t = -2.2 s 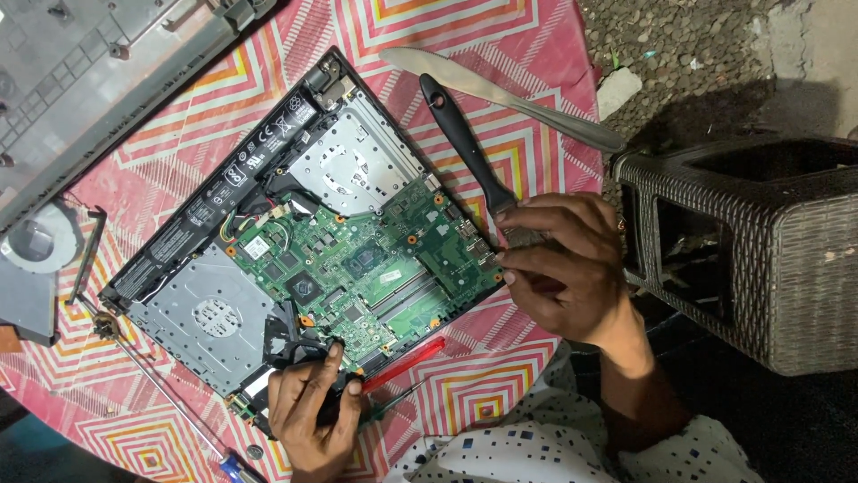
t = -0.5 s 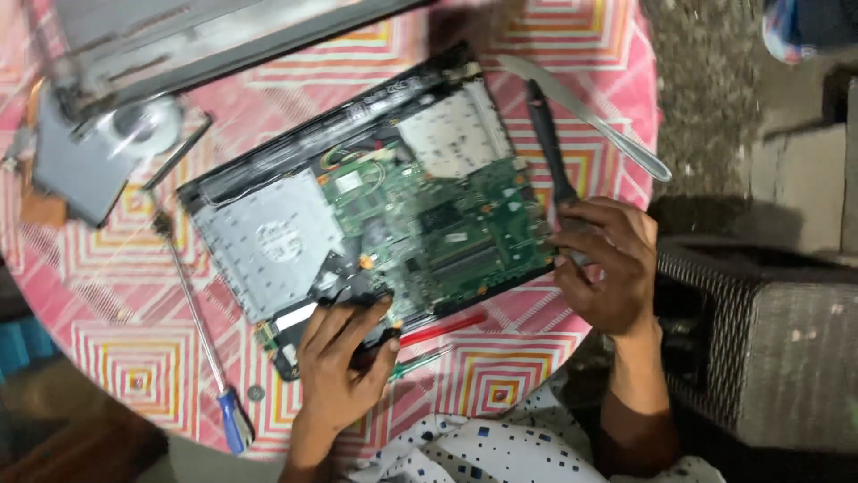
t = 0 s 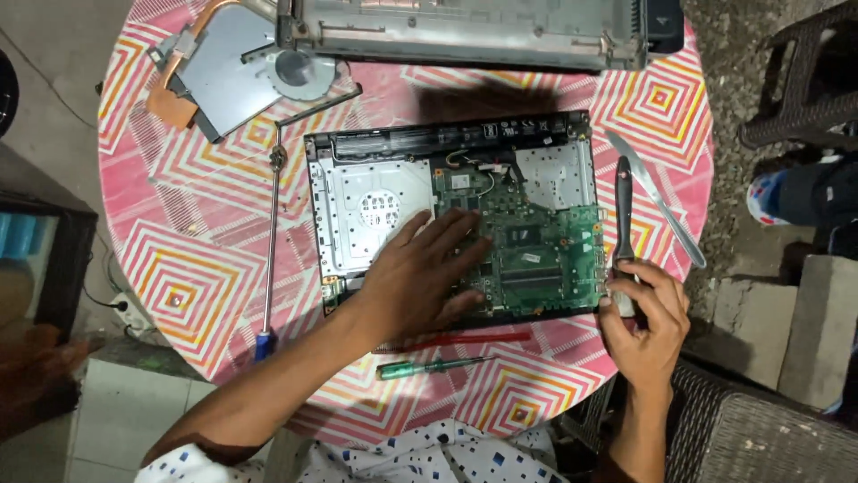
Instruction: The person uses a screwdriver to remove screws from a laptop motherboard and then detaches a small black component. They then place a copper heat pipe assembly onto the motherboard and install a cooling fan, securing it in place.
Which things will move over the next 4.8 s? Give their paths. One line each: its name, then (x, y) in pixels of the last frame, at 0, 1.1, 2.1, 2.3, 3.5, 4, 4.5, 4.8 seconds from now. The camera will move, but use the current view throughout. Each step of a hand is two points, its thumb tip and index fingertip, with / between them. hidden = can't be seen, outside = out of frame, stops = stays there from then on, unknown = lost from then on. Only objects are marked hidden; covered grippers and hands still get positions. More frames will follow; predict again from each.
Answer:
copper heat pipe assembly: (184, 47) (184, 47) (184, 47) (184, 47) (184, 47) (179, 42) (156, 42) (45, 35)
left hand: (485, 293)/(487, 242) (481, 279)/(482, 240) (479, 280)/(479, 238) (477, 282)/(476, 240) (405, 254)/(396, 249) (166, 93)/(134, 62) (144, 92)/(137, 82) (80, 117)/(50, 108)
right hand: (603, 297)/(608, 286) (483, 187)/(489, 165) (533, 167)/(537, 158) (594, 202)/(592, 190) (623, 245)/(624, 238) stops

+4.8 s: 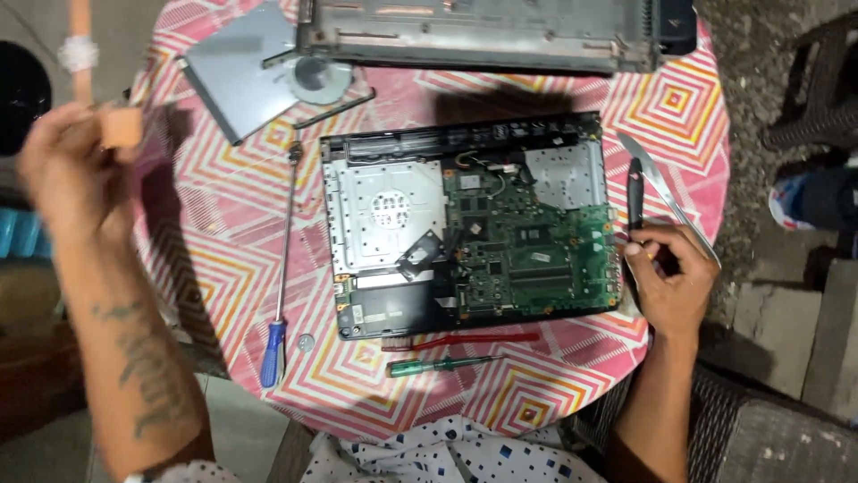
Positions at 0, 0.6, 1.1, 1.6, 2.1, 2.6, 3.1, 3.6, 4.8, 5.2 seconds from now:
copper heat pipe assembly: (80, 47) (412, 239) (433, 245) (450, 251) (485, 250) (565, 391) (556, 388) (614, 307) (571, 269) (588, 264)
left hand: (110, 122)/(84, 113) (440, 326)/(435, 311) (454, 332)/(452, 320) (453, 337)/(456, 323) (455, 337)/(470, 327) (494, 366)/(488, 346) (486, 353)/(495, 344) (460, 284)/(462, 249) (453, 267)/(448, 225) (456, 269)/(451, 218)
right hand: (630, 238)/(632, 235) (672, 270)/(672, 263) (486, 350)/(483, 330) (522, 335)/(520, 323) (563, 314)/(560, 311) (721, 359)/(637, 312) (649, 318)/(657, 265) (719, 265)/(737, 228) (647, 222)/(660, 190) (673, 219)/(684, 188)

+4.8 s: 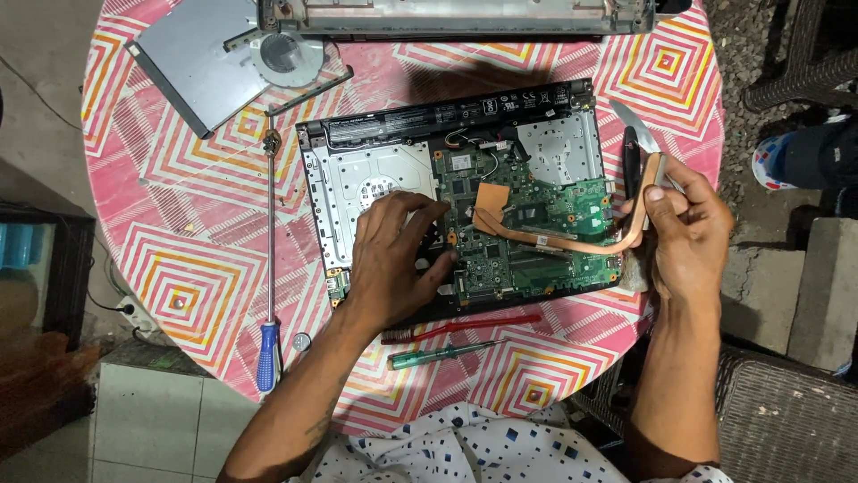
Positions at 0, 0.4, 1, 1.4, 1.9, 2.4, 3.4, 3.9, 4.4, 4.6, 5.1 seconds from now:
copper heat pipe assembly: (570, 244) (586, 238) (557, 245) (555, 244) (555, 226) (549, 218) (547, 215) stops
left hand: (450, 251)/(443, 208) (453, 253)/(446, 201) (455, 255)/(451, 203) (454, 251)/(460, 206) (457, 255)/(462, 213) (457, 253)/(458, 212) (458, 251)/(463, 209) (455, 246)/(463, 209) (455, 247)/(474, 215) stops
right hand: (647, 191)/(659, 156) (674, 186)/(684, 153) (634, 188)/(642, 159) (638, 185)/(645, 157) (611, 165)/(633, 135) (597, 159)/(619, 128) (589, 155)/(613, 123) (598, 151)/(607, 135) (592, 158)/(604, 135) stops

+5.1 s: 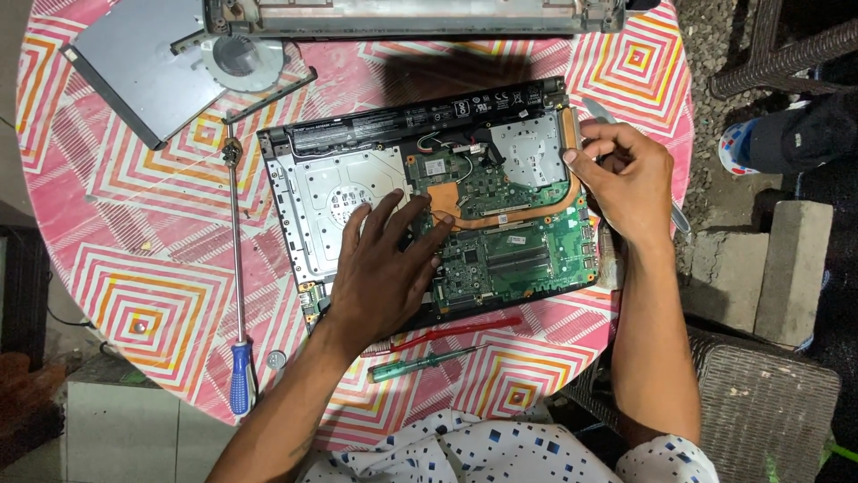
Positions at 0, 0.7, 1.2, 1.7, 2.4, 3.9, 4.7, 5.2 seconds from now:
left hand: (435, 253)/(452, 221) (433, 254)/(454, 219) (472, 286)/(469, 230) (487, 292)/(484, 238) (461, 260)/(483, 227) (277, 235)/(237, 229) (251, 224)/(237, 236) (234, 221)/(225, 245)
right hand: (570, 159)/(582, 135) (507, 225)/(503, 212) (505, 223)/(503, 217) (501, 229)/(502, 217) (476, 316)/(476, 302) (436, 378)/(436, 376) (441, 366)/(436, 364) (560, 287)/(555, 291)

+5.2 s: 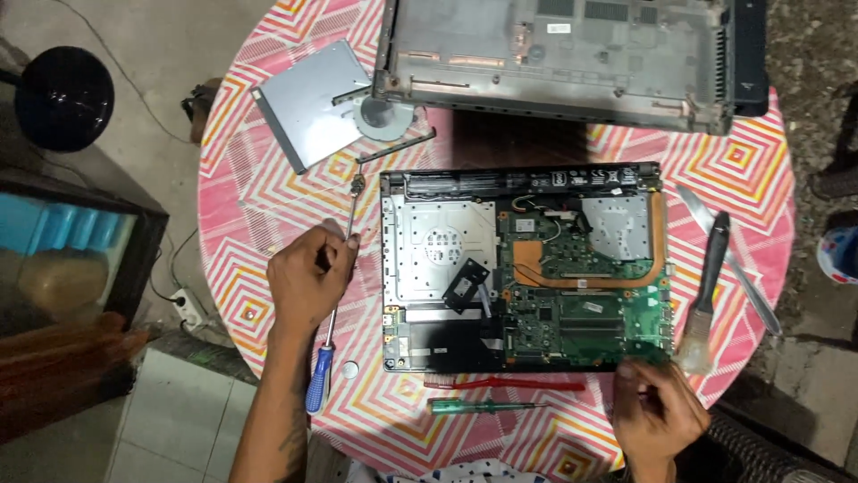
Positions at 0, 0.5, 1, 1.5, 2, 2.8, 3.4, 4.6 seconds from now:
silver cooling fan: (383, 115) (383, 115) (384, 114) (350, 142) (316, 188) (310, 204) (315, 236) (341, 279)
flat perforated metal bracket: (351, 95) (351, 95) (331, 94) (311, 92) (281, 125) (256, 115) (271, 136) (271, 136)
thin black bracket: (397, 148) (397, 148) (397, 148) (356, 163) (314, 179) (304, 148) (328, 155) (328, 155)
left hand: (349, 240)/(337, 259) (341, 201)/(326, 183) (386, 122)/(367, 77) (327, 138)/(297, 72) (296, 164)/(291, 130) (298, 175)/(272, 151) (324, 238)/(301, 237) (348, 276)/(347, 250)

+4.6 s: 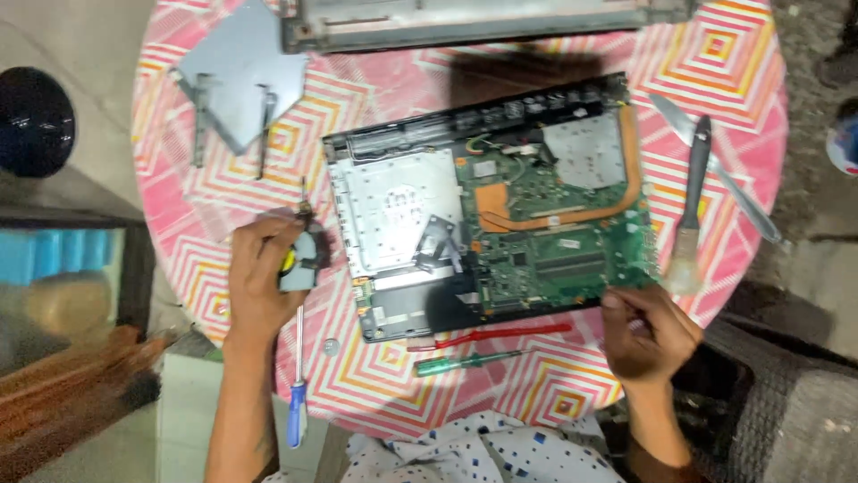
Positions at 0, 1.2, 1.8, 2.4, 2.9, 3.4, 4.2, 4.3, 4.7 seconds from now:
silver cooling fan: (298, 260) (602, 142) (615, 138) (618, 145) (622, 136) (609, 148) stops
left hand: (304, 256)/(297, 228) (595, 126)/(639, 112) (596, 126)/(641, 109) (602, 131)/(636, 118) (605, 86)/(631, 89) (588, 190)/(632, 114) (579, 159)/(634, 149) (580, 150)/(637, 147) (557, 162)/(626, 136)

